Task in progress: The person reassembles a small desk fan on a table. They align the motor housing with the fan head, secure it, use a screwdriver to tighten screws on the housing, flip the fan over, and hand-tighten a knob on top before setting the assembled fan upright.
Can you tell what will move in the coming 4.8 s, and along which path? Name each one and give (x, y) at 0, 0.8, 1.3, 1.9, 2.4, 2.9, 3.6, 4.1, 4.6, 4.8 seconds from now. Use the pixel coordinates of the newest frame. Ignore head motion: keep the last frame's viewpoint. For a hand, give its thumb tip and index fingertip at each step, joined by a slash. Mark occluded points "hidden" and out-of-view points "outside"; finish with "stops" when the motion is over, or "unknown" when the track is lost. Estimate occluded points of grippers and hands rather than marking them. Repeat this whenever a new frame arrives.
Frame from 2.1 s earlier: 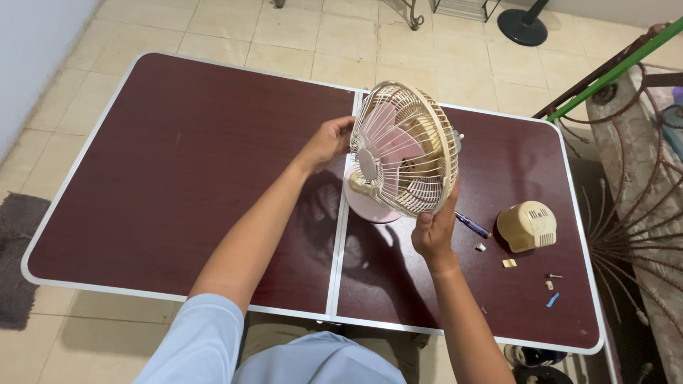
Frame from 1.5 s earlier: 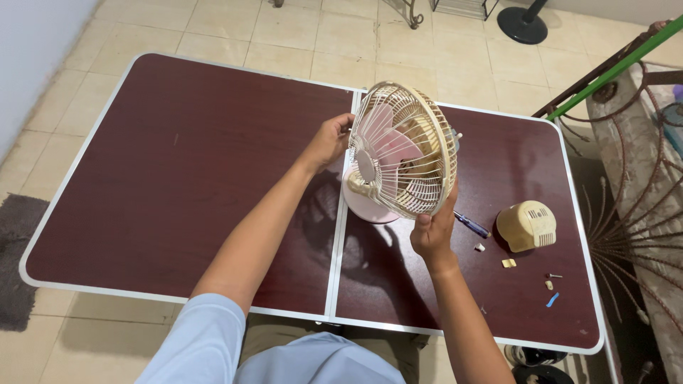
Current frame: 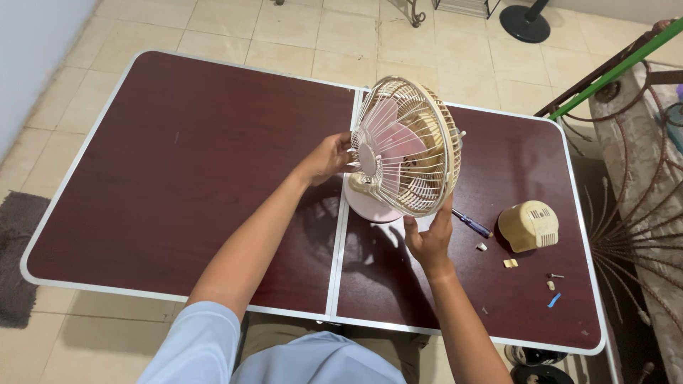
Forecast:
left hand: (359, 158)/(368, 137) (366, 179)/(368, 146) (365, 180)/(371, 150) (366, 177)/(374, 157) (373, 179)/(381, 165) (375, 176)/(382, 164) (382, 197)/(385, 156) (393, 199)/(398, 177) stops

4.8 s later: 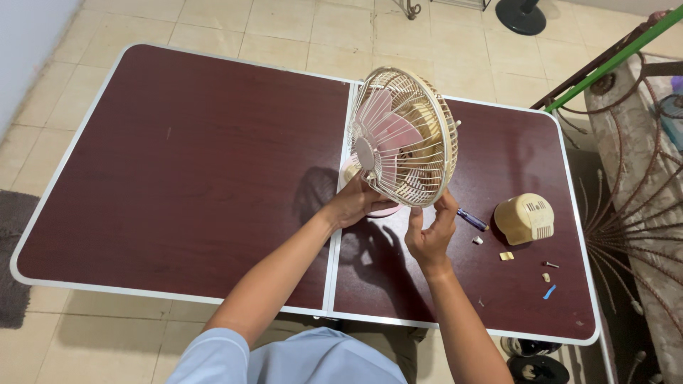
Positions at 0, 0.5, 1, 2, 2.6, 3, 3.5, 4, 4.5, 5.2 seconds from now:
left hand: (391, 192)/(396, 170) (358, 175)/(355, 145) (349, 132)/(345, 99) (383, 71)/(395, 63) (389, 66)/(405, 64) (423, 112)/(433, 88) (433, 163)/(448, 141) (436, 162)/(444, 141) (440, 161)/(443, 145) (449, 175)/(441, 136)

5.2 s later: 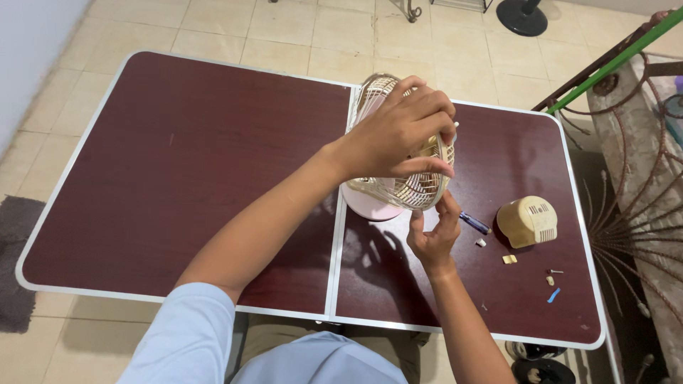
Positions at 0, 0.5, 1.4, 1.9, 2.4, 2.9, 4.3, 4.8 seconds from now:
left hand: (451, 179)/(442, 140) (454, 148)/(435, 132) (458, 151)/(438, 131) (454, 180)/(443, 143) (455, 172)/(442, 140) (459, 167)/(445, 134) (459, 161)/(440, 141) (458, 158)/(440, 137)
right hand: (416, 207)/(440, 189) (413, 208)/(439, 191) (398, 206)/(441, 183) (383, 205)/(419, 178) (389, 201)/(416, 179) (388, 203)/(425, 176) (394, 204)/(416, 182) (408, 205)/(423, 203)

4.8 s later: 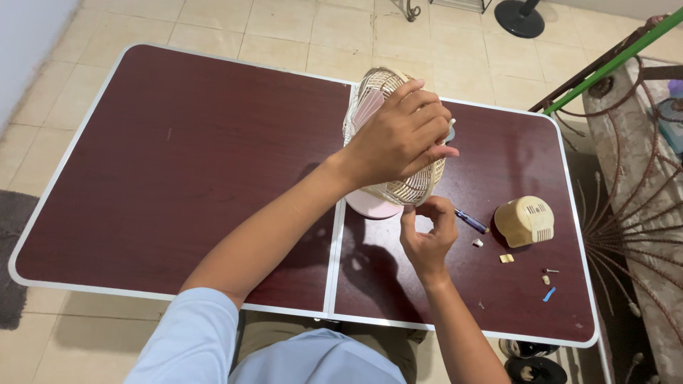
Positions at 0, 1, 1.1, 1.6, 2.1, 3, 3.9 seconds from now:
left hand: (458, 158)/(440, 136) (418, 117)/(416, 99) (399, 124)/(398, 91) (316, 135)/(342, 145) (354, 156)/(393, 173) (369, 171)/(386, 177) (381, 173)/(389, 179)
right hand: (407, 204)/(421, 202) (411, 203)/(424, 206) (411, 204)/(423, 206) (402, 204)/(416, 206) (395, 206)/(410, 207) stops

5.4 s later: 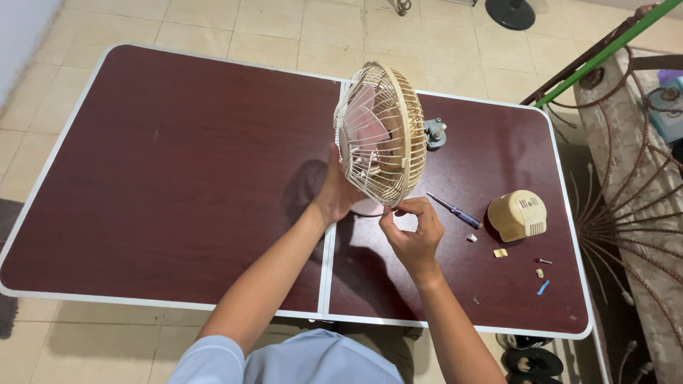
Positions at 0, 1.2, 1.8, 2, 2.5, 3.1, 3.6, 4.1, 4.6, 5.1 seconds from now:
left hand: (328, 144)/(373, 145) (339, 161)/(371, 162) (365, 206)/(340, 159) (371, 213)/(324, 156) (416, 209)/(363, 136) (395, 194)/(359, 122) (378, 192)/(350, 109) (377, 193)/(338, 114) (414, 221)/(411, 170) (441, 244)/(467, 202)
right hand: (386, 207)/(400, 207) (391, 208)/(401, 201) (387, 194)/(410, 164) (388, 184)/(416, 150) (385, 175)/(393, 154) (390, 172)/(399, 149) (385, 174)/(395, 156) (382, 183)/(401, 155) (413, 194)/(429, 172) (446, 211)/(461, 187)

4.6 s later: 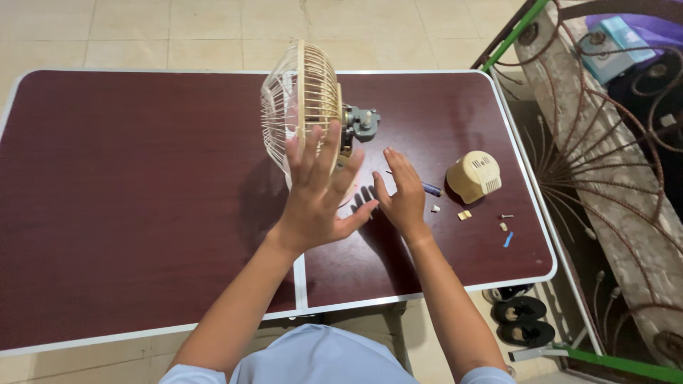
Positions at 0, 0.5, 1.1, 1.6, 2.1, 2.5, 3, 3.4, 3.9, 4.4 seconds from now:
cream plastic motor housing: (474, 176) (474, 176) (474, 176) (474, 176) (474, 176) (473, 174) (457, 160) (417, 153) (393, 143) (398, 134)
left hand: (376, 200)/(360, 150) (408, 218)/(423, 172) (424, 212)/(439, 168) (430, 211)/(449, 169) (435, 211)/(453, 168) (435, 211)/(452, 166) (427, 196)/(443, 148) (413, 181)/(426, 129) (355, 168)/(343, 102) (335, 158)/(319, 94)
right hand: (376, 175)/(386, 150) (410, 185)/(420, 159) (437, 190)/(450, 170) (455, 195)/(472, 176) (456, 197)/(480, 180) (452, 197)/(479, 180) (437, 184)/(471, 167) (405, 180)/(437, 151) (391, 171)/(419, 142) (389, 164)/(420, 132)

